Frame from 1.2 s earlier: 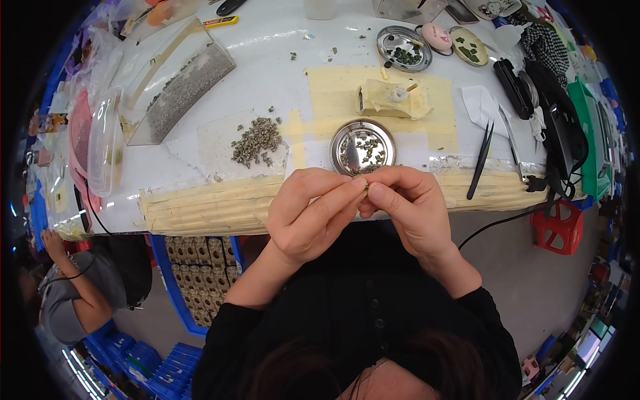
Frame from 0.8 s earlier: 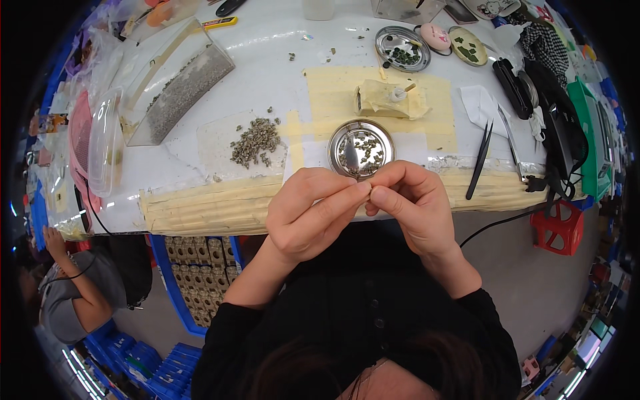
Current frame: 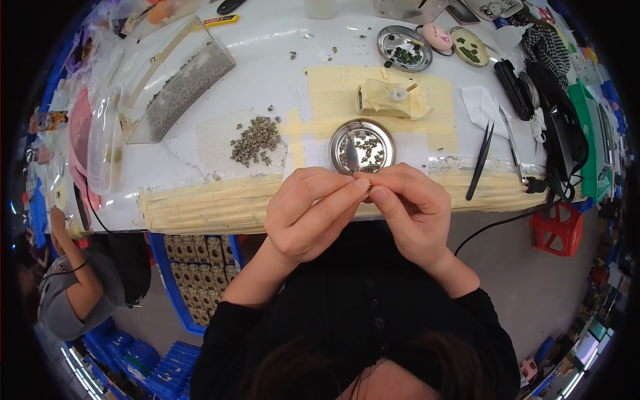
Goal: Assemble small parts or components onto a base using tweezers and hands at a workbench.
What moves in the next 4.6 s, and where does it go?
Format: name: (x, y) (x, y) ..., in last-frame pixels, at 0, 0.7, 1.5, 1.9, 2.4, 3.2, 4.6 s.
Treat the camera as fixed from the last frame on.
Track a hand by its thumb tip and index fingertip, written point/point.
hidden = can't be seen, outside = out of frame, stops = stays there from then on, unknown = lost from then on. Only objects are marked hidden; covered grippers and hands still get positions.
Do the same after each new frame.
small metal jewelry setting: (369, 187) (361, 181) (361, 180) (362, 179) (362, 180) (356, 158) hidden
left hand: (350, 195)/(361, 178) (351, 184)/(352, 173) (352, 186)/(351, 173) (353, 185)/(352, 172) (353, 186)/(353, 173) (348, 164)/(349, 156) (301, 137)/(300, 126)
right hand: (369, 195)/(362, 176) (365, 194)/(366, 177) (366, 192)/(365, 174) (365, 193)/(365, 176) (366, 192)/(367, 176) (415, 167)/(409, 159) (378, 186)/(380, 175)

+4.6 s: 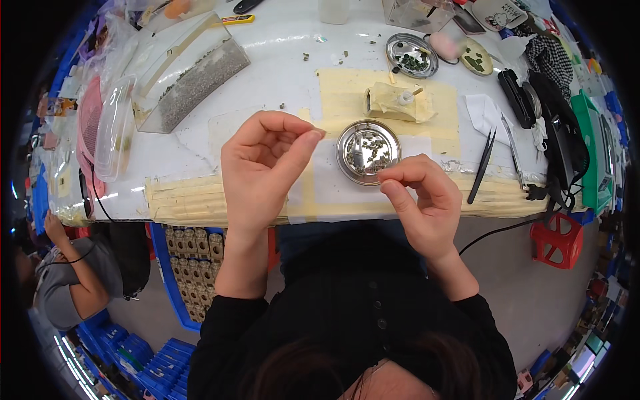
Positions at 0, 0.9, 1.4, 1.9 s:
small metal jewelry setting: (324, 134) (368, 172) (371, 175) (371, 177)
left hand: (311, 134)/(310, 124) (357, 180)/(359, 164) (358, 180)/(360, 168) (362, 187)/(363, 168)

